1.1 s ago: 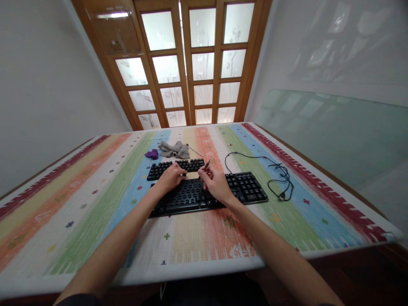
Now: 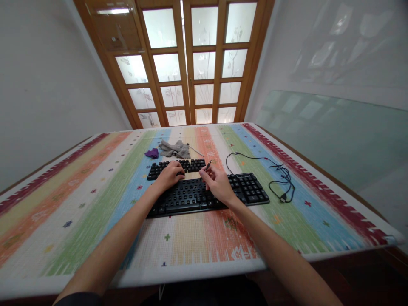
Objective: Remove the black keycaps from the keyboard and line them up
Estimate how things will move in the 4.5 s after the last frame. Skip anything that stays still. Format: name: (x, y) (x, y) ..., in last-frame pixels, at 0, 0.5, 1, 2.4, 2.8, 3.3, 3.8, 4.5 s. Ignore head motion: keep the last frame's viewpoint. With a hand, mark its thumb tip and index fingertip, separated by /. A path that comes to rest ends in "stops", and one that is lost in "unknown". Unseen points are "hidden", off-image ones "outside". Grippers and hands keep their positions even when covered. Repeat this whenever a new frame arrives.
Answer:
black keycap puller: (208, 166) (206, 170) (204, 179) (204, 171) (209, 166) (212, 166) (211, 165) (208, 167)
left hand: (184, 177)/(184, 177) (183, 176)/(183, 173) (191, 192)/(194, 190) (195, 191)/(195, 182) (191, 184)/(192, 181) (189, 176)/(192, 175) stops
right hand: (200, 170)/(201, 175) (198, 176)/(200, 180) (195, 187)/(199, 188) (200, 175)/(198, 177) (201, 171)/(200, 174) (204, 167)/(203, 170) (204, 167)/(203, 170) (199, 172)/(199, 176)

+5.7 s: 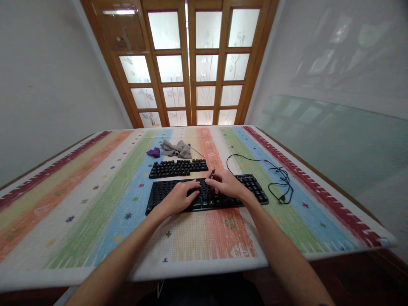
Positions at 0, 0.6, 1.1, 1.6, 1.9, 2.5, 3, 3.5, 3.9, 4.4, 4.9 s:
black keycap puller: (212, 174) (203, 183) (207, 173) (210, 172) (211, 171) (211, 169) (217, 164) stops
small black keycap: hidden hidden hidden (204, 182) (203, 181) (199, 185) (194, 174) (194, 173) hidden hidden hidden
left hand: (198, 192)/(204, 189) (199, 197)/(208, 190) (198, 197)/(204, 190) (202, 193)/(202, 185) (202, 191)/(200, 184) (200, 191)/(200, 186) (196, 176)/(195, 173) (195, 176)/(196, 178) (194, 176)/(193, 177) (193, 175)/(194, 173) (193, 174)/(195, 173)
right hand: (203, 182)/(208, 185) (199, 193)/(201, 194) (200, 177)/(206, 184) (207, 174)/(204, 177) (209, 175)/(205, 177) (204, 174)/(205, 180) (209, 167)/(210, 174) stops

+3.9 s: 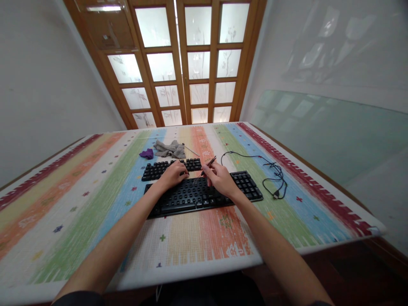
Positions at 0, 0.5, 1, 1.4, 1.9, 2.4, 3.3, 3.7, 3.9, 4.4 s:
black keycap puller: (210, 162) (210, 164) (209, 164) (209, 164) (209, 171) (208, 176) (201, 174) (208, 168) (210, 169) (209, 171)
left hand: (188, 176)/(187, 178) (187, 175)/(188, 173) (188, 174)/(189, 173) (188, 174)/(190, 172) (190, 184)/(193, 181) (197, 198)/(201, 190) (197, 199)/(202, 190) (199, 198)/(200, 187) (202, 197)/(201, 181) (201, 195)/(200, 182)
right hand: (202, 166)/(203, 173) (201, 167)/(203, 173) (200, 167)/(201, 174) (200, 168)/(202, 175) (202, 177)/(207, 182) (200, 184)/(204, 187) (195, 183)/(202, 187) (202, 172)/(204, 177) (205, 174)/(204, 177) (207, 175)/(202, 178)

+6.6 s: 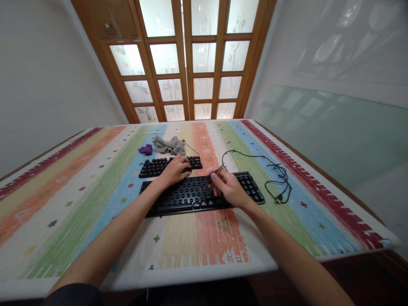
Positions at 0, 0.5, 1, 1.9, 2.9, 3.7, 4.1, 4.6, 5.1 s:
black keycap puller: (219, 170) (222, 167) (232, 162) (215, 193) (212, 193) (213, 195) (213, 194) (214, 193) (213, 171)
long black keycap: hidden hidden hidden (212, 198) (212, 198) (214, 200) (214, 199) (214, 198) (205, 176)
left hand: (189, 173)/(191, 171) (188, 173)/(189, 170) (202, 194)/(202, 191) (212, 202)/(207, 201) (210, 199)/(210, 199) (211, 199)/(209, 200) (212, 199)/(209, 201) (211, 198)/(208, 199) (183, 178)/(183, 175)
right hand: (211, 174)/(208, 179) (216, 170)/(212, 174) (224, 166)/(226, 174) (217, 200)/(215, 199) (219, 196)/(217, 197) (217, 195)/(216, 196) (219, 195)/(215, 196) (217, 194)/(215, 196) (210, 178)/(208, 177)

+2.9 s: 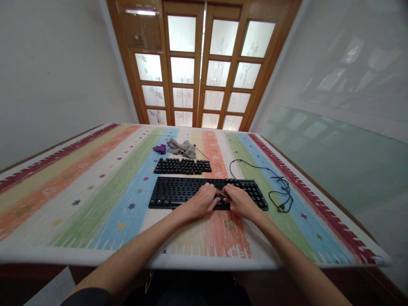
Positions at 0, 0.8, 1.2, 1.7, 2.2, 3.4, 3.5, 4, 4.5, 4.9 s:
black keycap puller: (221, 195) (221, 196) (221, 195) (223, 195) (224, 175) (214, 168) stops
long black keycap: (220, 199) (222, 201) (222, 200) (223, 198) (216, 178) (208, 174) stops
left hand: (219, 199)/(219, 199) (220, 199)/(218, 200) (221, 199)/(218, 201) (221, 197)/(218, 199) (199, 177)/(198, 174) (154, 164)/(154, 169) stops
right hand: (226, 198)/(224, 199) (225, 197)/(224, 198) (227, 197)/(223, 197) (226, 196)/(224, 197) (221, 180)/(219, 179) (212, 176)/(212, 171) stops

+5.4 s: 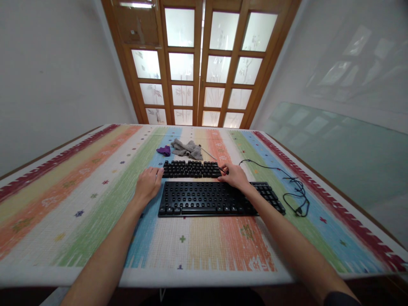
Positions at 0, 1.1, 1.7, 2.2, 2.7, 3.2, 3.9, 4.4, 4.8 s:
black keycap puller: (224, 170) (223, 169) (222, 168) (223, 169) (235, 171) (236, 180) (236, 183) (228, 179) (182, 193)
left hand: (163, 170)/(162, 175) (163, 170)/(162, 175) (163, 170)/(162, 175) (163, 170)/(162, 175) (163, 170)/(162, 178) (167, 174)/(164, 184) (166, 181)/(165, 187) (160, 197)/(163, 194) (161, 219)/(164, 212)
right hand: (220, 179)/(221, 171) (217, 179)/(219, 171) (216, 178)/(219, 171) (217, 177)/(220, 171) (228, 175)/(230, 173) (231, 182)/(229, 182) (232, 185)/(232, 187) (224, 182)/(222, 184) (176, 200)/(179, 206)

